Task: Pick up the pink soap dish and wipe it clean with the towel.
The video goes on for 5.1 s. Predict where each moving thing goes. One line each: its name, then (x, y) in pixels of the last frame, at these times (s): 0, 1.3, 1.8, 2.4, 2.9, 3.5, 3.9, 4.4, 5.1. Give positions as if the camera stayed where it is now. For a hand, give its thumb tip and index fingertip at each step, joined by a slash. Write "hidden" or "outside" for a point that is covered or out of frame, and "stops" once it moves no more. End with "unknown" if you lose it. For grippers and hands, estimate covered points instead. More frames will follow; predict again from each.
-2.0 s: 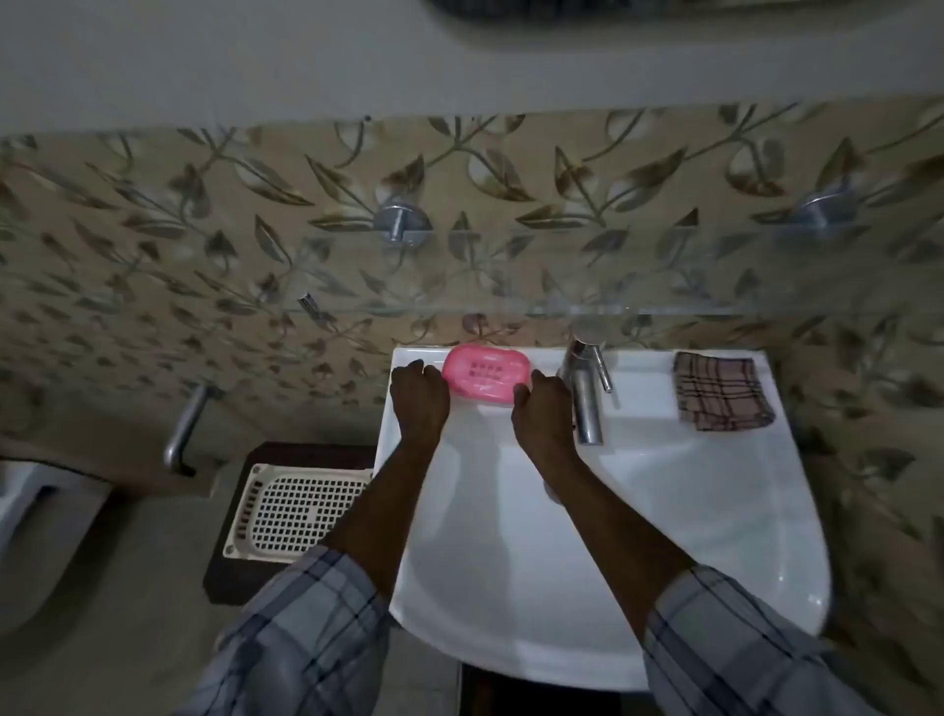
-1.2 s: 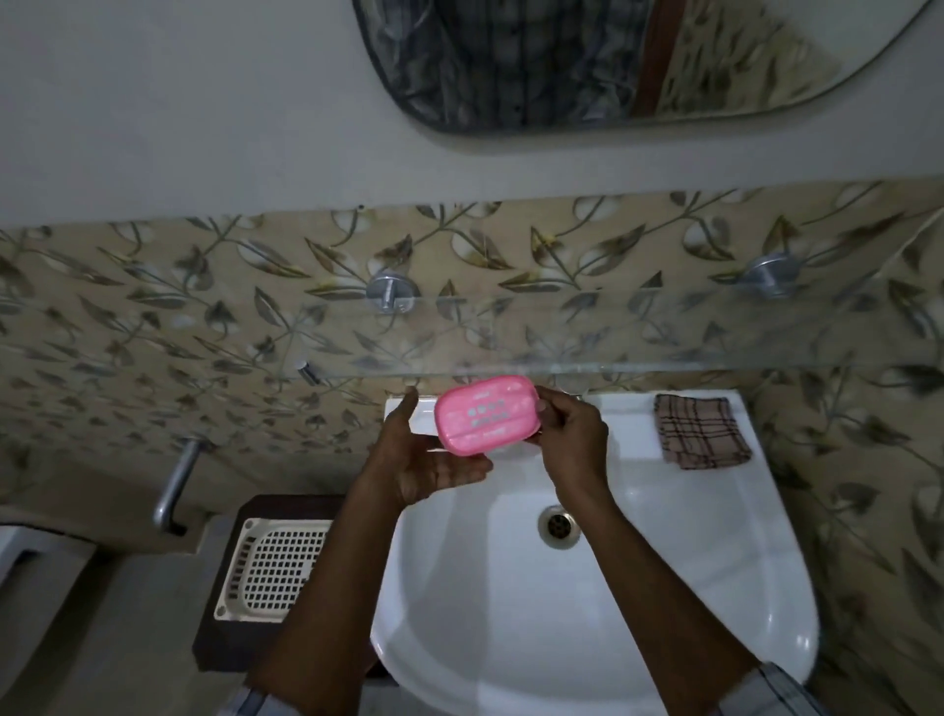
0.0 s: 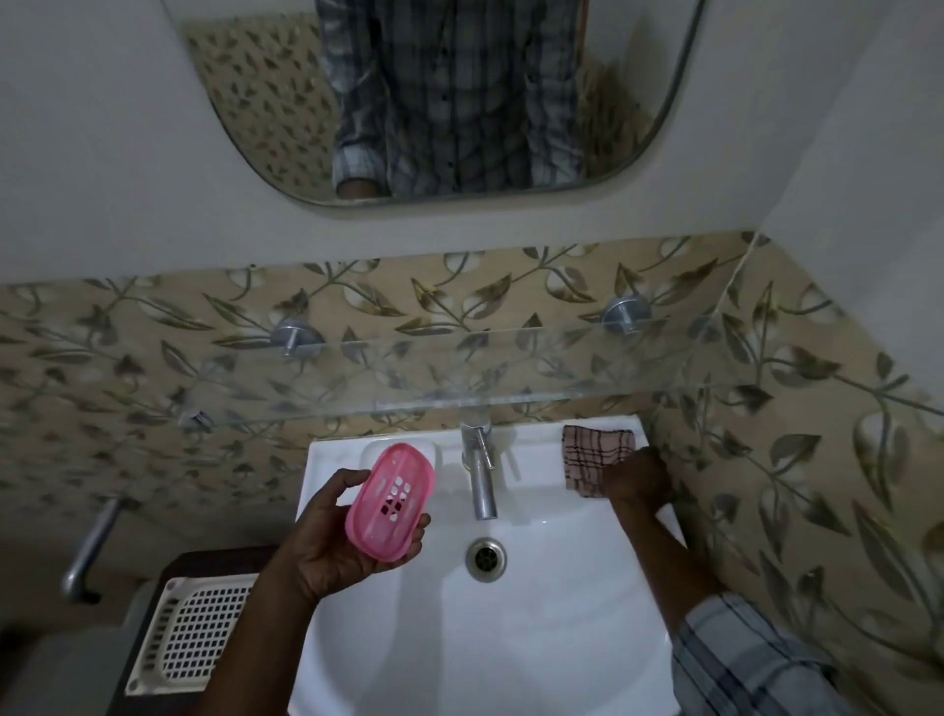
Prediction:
pink soap dish: (391, 502) (431, 501) (432, 514) (430, 503) (442, 488) (441, 486) (434, 486) (424, 493) (419, 511)
small plaid towel: (596, 459) (467, 474) (459, 489) (449, 491) (483, 509) (468, 505) (457, 540) (435, 560) (452, 540)
left hand: (384, 480)/(424, 504) (433, 452)/(460, 491) (436, 457)/(470, 493) (433, 450)/(472, 470) (429, 451)/(472, 458) (415, 458)/(459, 463) (412, 457)/(454, 466) (411, 466)/(456, 485) (415, 468)/(452, 486)
right hand: (616, 472)/(635, 467) (453, 485)/(436, 461) (462, 501)/(448, 470) (453, 522)/(440, 463) (481, 461)/(481, 471) (462, 491)/(464, 481) (471, 564)/(443, 544) (428, 559)/(413, 538) (442, 546)/(425, 543)

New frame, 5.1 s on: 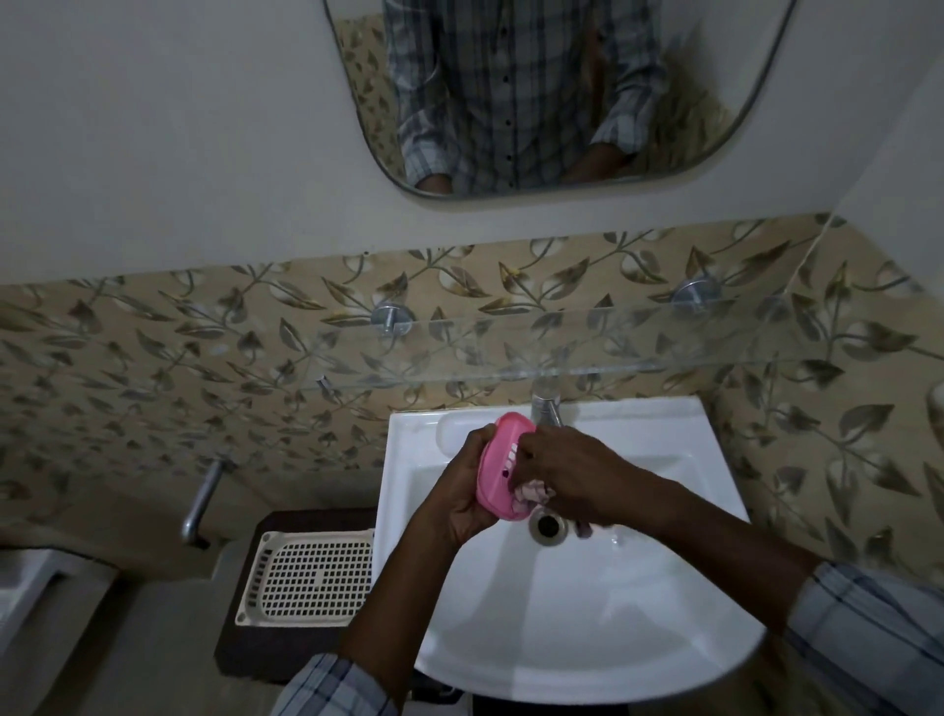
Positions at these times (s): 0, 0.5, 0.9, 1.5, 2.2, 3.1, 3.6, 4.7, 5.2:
pink soap dish: (504, 466) (506, 463) (509, 466) (501, 465) (505, 494) (521, 462) (511, 464) (482, 443) (525, 473)
small plaid towel: (535, 492) (560, 453) (552, 434) (588, 453) (507, 455) (499, 474) (525, 429) (567, 483) (593, 522)
left hand: (500, 429)/(533, 446) (501, 427)/(533, 444) (509, 427)/(539, 451) (508, 429)/(530, 457) (527, 440)/(544, 458) (519, 434)/(540, 451) (482, 413)/(539, 420) (437, 421)/(459, 399) (463, 415)/(525, 446)
right hand: (529, 494)/(515, 491) (557, 430)/(556, 408) (567, 439)/(559, 403) (610, 439)/(594, 428) (528, 472)/(506, 453) (520, 504)/(492, 479) (527, 429)/(519, 411) (568, 440)/(566, 446) (564, 476)/(558, 461)

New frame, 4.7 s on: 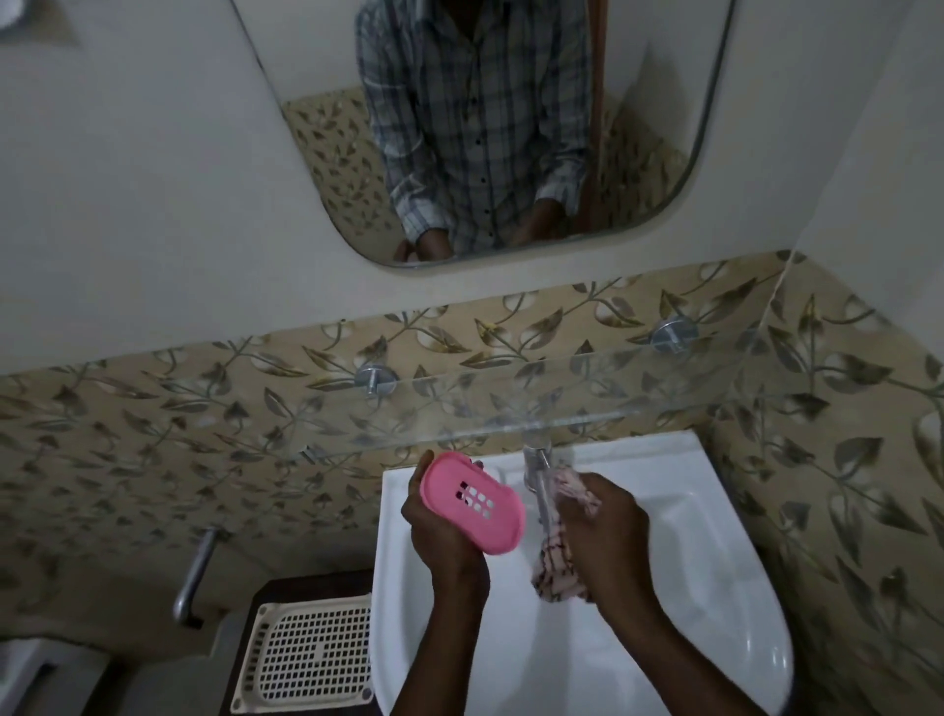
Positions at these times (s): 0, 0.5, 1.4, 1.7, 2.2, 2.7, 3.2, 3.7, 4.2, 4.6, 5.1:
pink soap dish: (472, 503) (518, 534) (507, 543) (498, 547) (493, 532) (535, 521) (505, 492) (482, 515) (489, 538) (507, 547) (503, 558)
small plaid towel: (562, 542) (591, 585) (523, 531) (495, 539) (606, 540) (590, 557) (610, 548) (619, 525) (592, 508) (501, 555) (514, 524)
left hand: (424, 485)/(446, 459) (450, 476)/(517, 503) (515, 502)/(546, 529) (504, 502)/(534, 526) (480, 502)/(527, 525) (563, 551)/(514, 466) (537, 519)/(475, 454) (463, 479)/(523, 509) (481, 504)/(539, 505) (509, 507)/(537, 527) (502, 509)/(534, 529)
right hand: (560, 496)/(558, 503) (556, 537)/(551, 519) (544, 537)/(521, 514) (514, 547)/(493, 523) (591, 496)/(594, 504) (564, 505)/(571, 505) (600, 516)/(599, 505) (610, 495)/(606, 476) (588, 469)/(588, 462) (528, 585)/(505, 548) (531, 571)/(511, 539)

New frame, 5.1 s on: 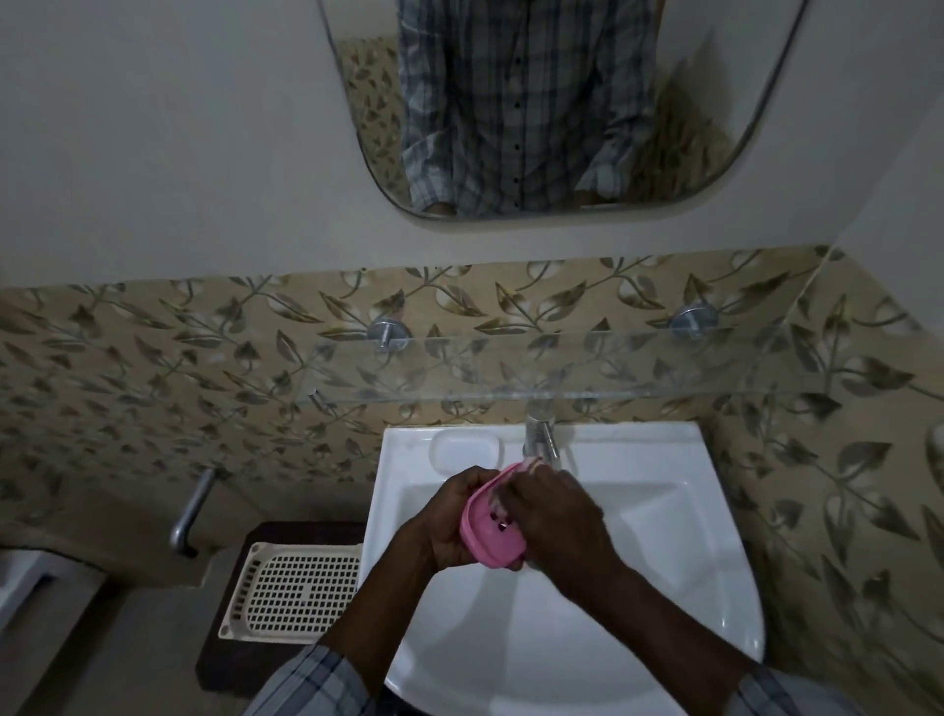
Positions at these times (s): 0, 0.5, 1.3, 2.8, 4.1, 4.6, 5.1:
pink soap dish: (496, 520) (514, 494) (499, 468) (492, 485) (494, 472) (479, 484) (470, 528)
small plaid towel: (510, 489) (577, 503) (514, 475) (525, 496) (504, 520) (554, 465) (487, 465)
left hand: (500, 474)/(529, 496) (491, 461)/(524, 469) (479, 436)/(504, 419) (480, 435)/(505, 465) (484, 425)/(509, 459) (450, 440)/(489, 453) (522, 465)/(525, 472)
right hand: (522, 535)/(507, 502) (576, 455)/(581, 457) (515, 479)/(518, 478) (542, 507)/(520, 504) (520, 521)/(493, 517) (566, 428)/(562, 427) (503, 497)/(488, 497)

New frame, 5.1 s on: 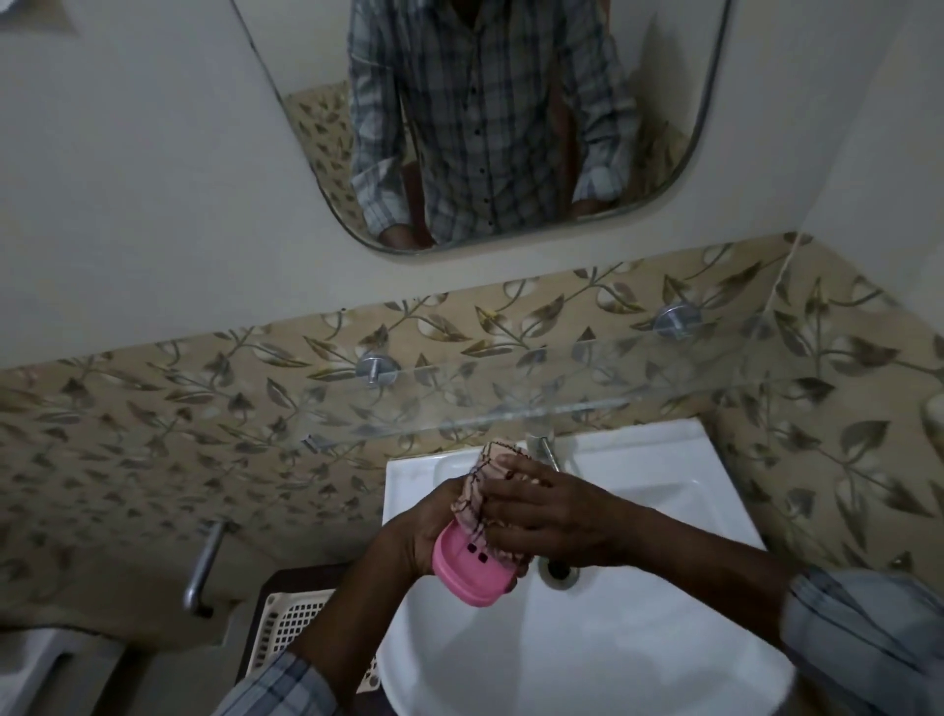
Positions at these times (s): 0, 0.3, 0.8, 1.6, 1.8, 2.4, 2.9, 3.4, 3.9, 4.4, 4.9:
pink soap dish: (475, 558) (484, 537) (486, 514) (504, 502) (502, 500) (487, 518) (495, 536) (503, 510) (511, 505) (510, 520) (512, 504)
small plaid towel: (487, 490) (490, 522) (553, 471) (532, 492) (527, 498) (529, 509) (505, 493) (529, 497) (544, 487) (530, 506) (551, 529)
left hand: (521, 487)/(525, 493) (485, 475)/(495, 493) (490, 472)/(494, 472) (504, 495)/(510, 499) (513, 499)/(514, 505) (495, 516)/(482, 516) (509, 506)/(513, 509) (512, 505)/(512, 526) (520, 513)/(513, 504) (522, 512)/(534, 516) (509, 508)/(508, 488)
right hand: (506, 521)/(492, 523) (528, 535)/(499, 524) (562, 439)/(547, 440) (551, 515)/(528, 452) (552, 517)/(529, 457) (516, 497)/(497, 479) (513, 495)/(491, 462) (530, 507)/(508, 458) (537, 492)/(506, 461) (556, 513)/(525, 471) (546, 478)/(518, 491)

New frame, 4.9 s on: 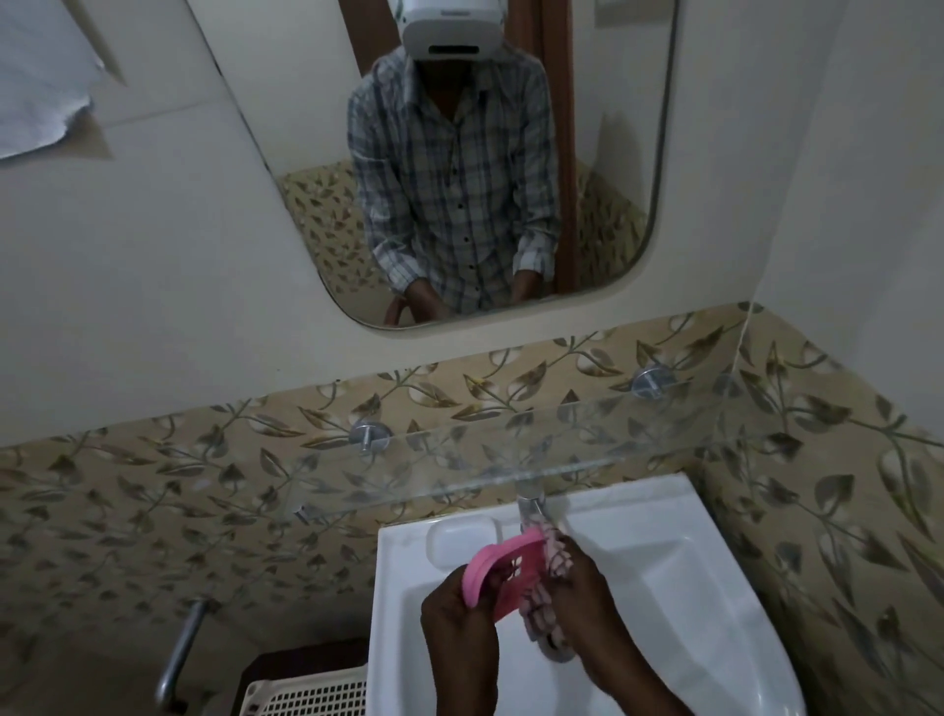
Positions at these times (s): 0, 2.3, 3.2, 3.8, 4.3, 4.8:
pink soap dish: (506, 571) (521, 586) (491, 601) (496, 567) (487, 558) (497, 561)
small plaid towel: (546, 596) (508, 606) (517, 608) (525, 552) (540, 591) (529, 561)
left hand: (503, 575)/(501, 555) (489, 556)/(512, 533) (480, 549)/(528, 575) (470, 529)/(502, 515) (466, 530)/(478, 503) (471, 524)/(491, 505)
right hand: (538, 542)/(512, 556) (518, 619)/(491, 564) (500, 580)/(487, 574) (528, 558)/(507, 536) (543, 550)/(527, 574) (555, 588)/(513, 537)

